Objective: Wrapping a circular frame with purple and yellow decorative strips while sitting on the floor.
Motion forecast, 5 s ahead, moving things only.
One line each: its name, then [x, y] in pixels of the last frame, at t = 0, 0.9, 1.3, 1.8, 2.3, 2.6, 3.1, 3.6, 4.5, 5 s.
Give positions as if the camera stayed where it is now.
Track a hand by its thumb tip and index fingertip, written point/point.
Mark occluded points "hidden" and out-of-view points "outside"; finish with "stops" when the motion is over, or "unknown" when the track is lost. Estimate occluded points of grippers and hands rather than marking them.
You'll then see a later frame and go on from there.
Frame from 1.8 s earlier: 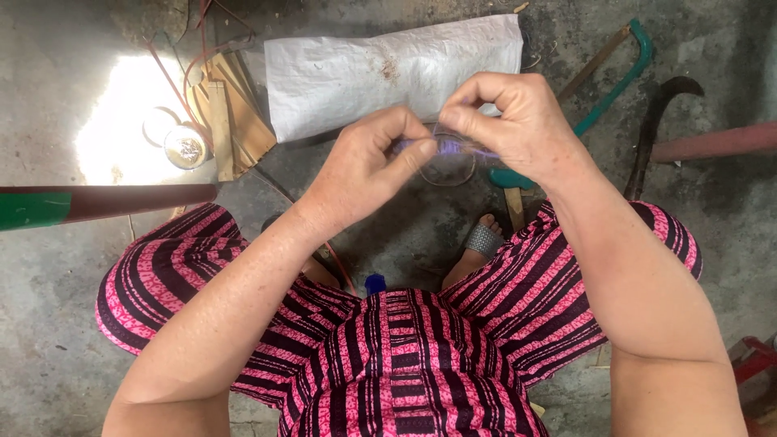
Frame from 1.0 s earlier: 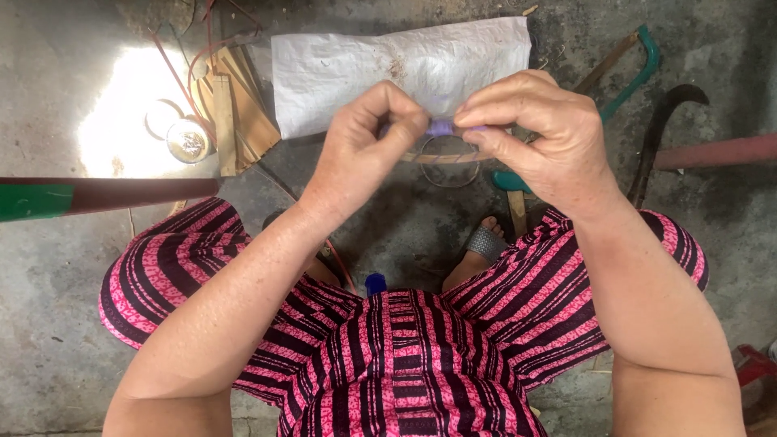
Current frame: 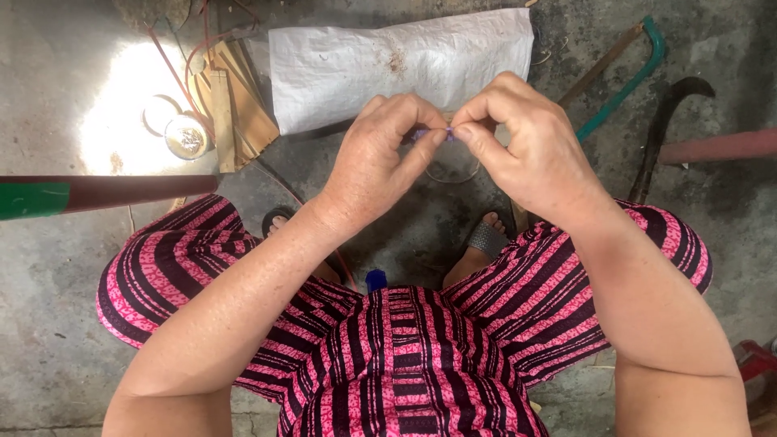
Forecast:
bamboo ring wrapped with purple strip: [447, 134] [454, 146] [454, 149] [445, 168] [428, 166] [434, 161] [436, 163] [437, 171] [430, 178] [443, 174]
left hand: [444, 132]/[440, 136] [449, 148]/[443, 146] [439, 147]/[433, 150] [424, 134]/[429, 140] [439, 143]/[441, 136] [450, 153]/[452, 121] [436, 133]/[429, 135] [437, 135]/[423, 134] [434, 128]/[427, 125] [435, 134]/[435, 119]
right hand: [460, 126]/[458, 129] [461, 141]/[457, 139] [472, 122]/[472, 129] [457, 120]/[460, 126] [458, 118]/[454, 111] [452, 126]/[447, 111] [452, 128]/[442, 99] [440, 140]/[443, 135] [443, 139]/[430, 133] [434, 144]/[434, 142]

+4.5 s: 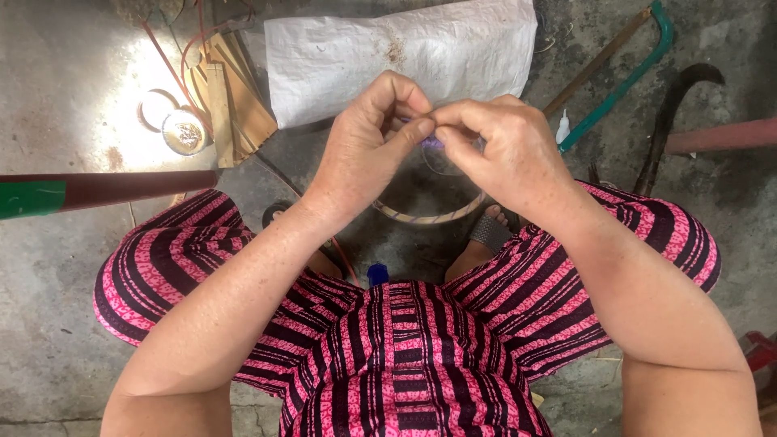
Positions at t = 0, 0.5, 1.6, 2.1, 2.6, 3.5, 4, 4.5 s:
bamboo ring wrapped with purple strip: [429, 172] [442, 168] [434, 140] [439, 134] [443, 139] [419, 134] [481, 114] [447, 150]
left hand: [432, 121]/[425, 119] [434, 128]/[433, 112] [422, 110]/[420, 124] [430, 110]/[426, 125] [430, 112]/[424, 126] [367, 62]/[377, 71] [368, 131]/[374, 104] [379, 151]/[392, 128]
right hand: [442, 132]/[429, 126] [433, 138]/[433, 136] [433, 115]/[447, 123] [440, 108]/[445, 110] [462, 100]/[462, 106] [452, 117]/[443, 95] [511, 97]/[503, 102] [465, 147]/[472, 140]

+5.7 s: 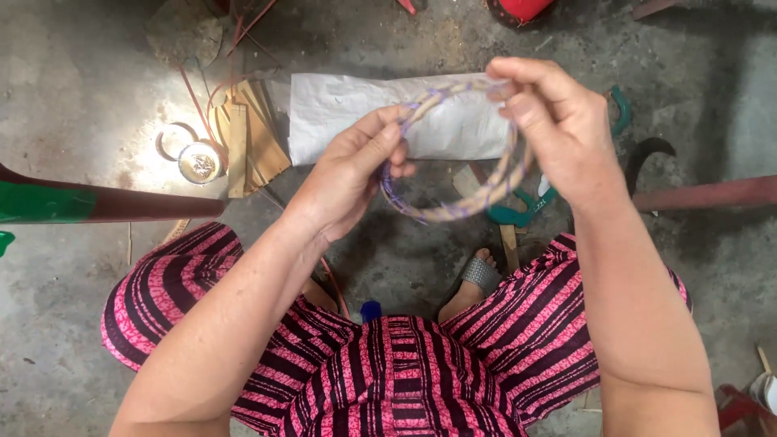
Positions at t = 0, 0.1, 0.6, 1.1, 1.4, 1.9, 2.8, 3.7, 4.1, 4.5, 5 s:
bamboo ring wrapped with purple strip: [452, 151] [449, 145] [437, 137] [439, 138] [448, 144] [462, 145] [462, 148] [466, 160] [460, 163] [438, 189] [442, 181]
bamboo ring wrapped with purple strip: [459, 148] [456, 142] [438, 132] [442, 131] [450, 136] [461, 139] [461, 140] [466, 156] [459, 158] [438, 184] [442, 177]
left hand: [397, 132]/[416, 117] [386, 126]/[406, 109] [369, 123]/[389, 92] [381, 129]/[389, 104] [396, 134]/[409, 112] [405, 145]/[436, 132] [400, 142]/[412, 114] [414, 159]/[423, 145] [402, 137]/[417, 153] [407, 144]/[421, 170] [414, 150]/[410, 156]
right hand: [512, 96]/[497, 67] [516, 98]/[483, 66] [497, 80]/[472, 56] [489, 101]/[470, 70] [503, 95]/[489, 75] [520, 88]/[501, 64] [534, 105]/[502, 65] [519, 109]/[495, 85] [512, 114]/[484, 89] [479, 158]/[450, 136] [468, 154]/[457, 135]

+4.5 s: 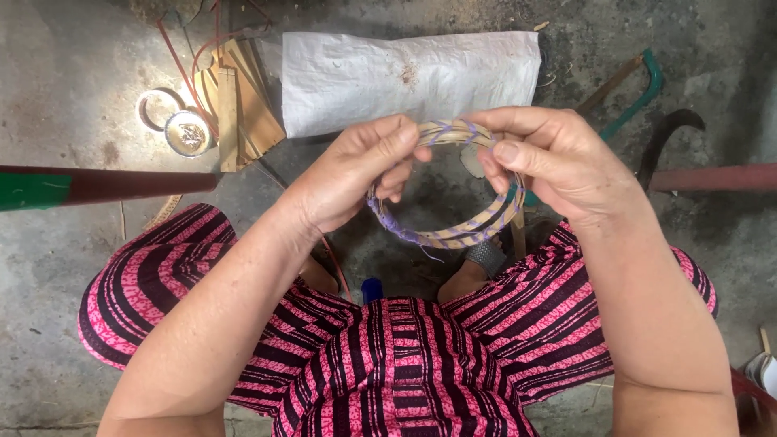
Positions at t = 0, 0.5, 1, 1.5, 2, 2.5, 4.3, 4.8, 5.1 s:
bamboo ring wrapped with purple strip: [447, 185] [451, 174] [447, 170] [447, 165] [449, 164] [457, 130] [629, 5] [625, 0] [516, 62]
bamboo ring wrapped with purple strip: [447, 181] [451, 172] [447, 167] [447, 162] [449, 161] [457, 127] [629, 5] [625, 0] [516, 62]
left hand: [412, 133]/[427, 162] [420, 140]/[415, 144] [409, 125]/[413, 150] [397, 123]/[384, 155] [423, 144]/[386, 165] [365, 68]/[355, 119] unknown
right hand: [496, 151]/[463, 121] [483, 145]/[471, 120] [510, 133]/[456, 127] [513, 149]/[476, 128] [493, 155]/[487, 148] [574, 143]/[528, 89] outside outside [603, 25]/outside

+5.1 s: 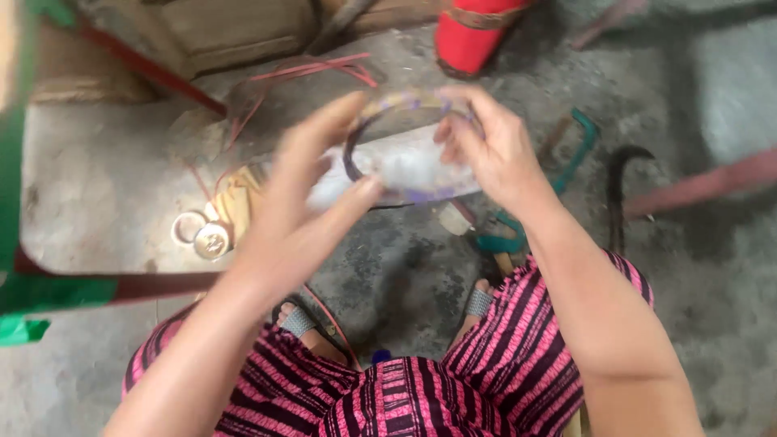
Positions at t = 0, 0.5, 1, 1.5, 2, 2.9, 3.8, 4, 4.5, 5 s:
bamboo ring wrapped with purple strip: [413, 146] [394, 179] [385, 170] [388, 189] [380, 171] [381, 163] [387, 163] [393, 165] [401, 166] [403, 172]
bamboo ring wrapped with purple strip: [413, 146] [393, 172] [436, 119] [383, 183] [380, 168] [381, 163] [387, 163] [393, 165] [401, 166] [403, 172]
left hand: [372, 190]/[360, 120] [340, 138]/[351, 144] [323, 144]/[338, 144] [315, 150]/[321, 138] [307, 144]/[319, 126] [310, 143]/[327, 124] [318, 142]/[348, 148] [322, 145]/[342, 160] [336, 156]/[354, 148] [341, 162]/[361, 142]
right hand: [455, 115]/[440, 95] [435, 131]/[423, 86] [476, 95]/[465, 70] [410, 151]/[393, 138] [426, 143]/[417, 106] [444, 142]/[428, 104] [441, 137]/[434, 100] [445, 135]/[432, 113] [457, 129]/[441, 107] [456, 133]/[441, 114]

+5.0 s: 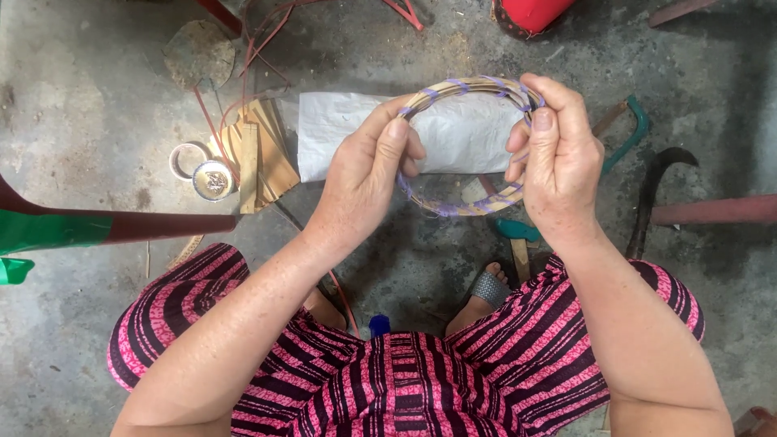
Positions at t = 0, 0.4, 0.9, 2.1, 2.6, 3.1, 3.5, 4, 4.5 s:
bamboo ring wrapped with purple strip: [467, 147] [464, 125] [454, 158] [404, 108] [532, 120] [683, 282] [679, 323] outside [447, 255]
bamboo ring wrapped with purple strip: [467, 147] [464, 125] [454, 158] [577, 88] [608, 104] [713, 298] [656, 289] hidden hidden
left hand: [400, 123]/[422, 101] [383, 110]/[414, 88] [386, 112]/[427, 120] [321, 85]/[343, 117] [371, 112]/[369, 76] [381, 149]/[378, 141] [378, 205]/[380, 187] [489, 242]/[494, 219] [415, 232]/[423, 211]
right hand: [545, 110]/[526, 82] [540, 103]/[520, 70] [514, 131]/[496, 92] [559, 90]/[547, 73] [574, 142]/[572, 126] [702, 290]/[696, 290] [645, 296]/[649, 297] [701, 332]/[702, 337] [462, 318]/[444, 290]

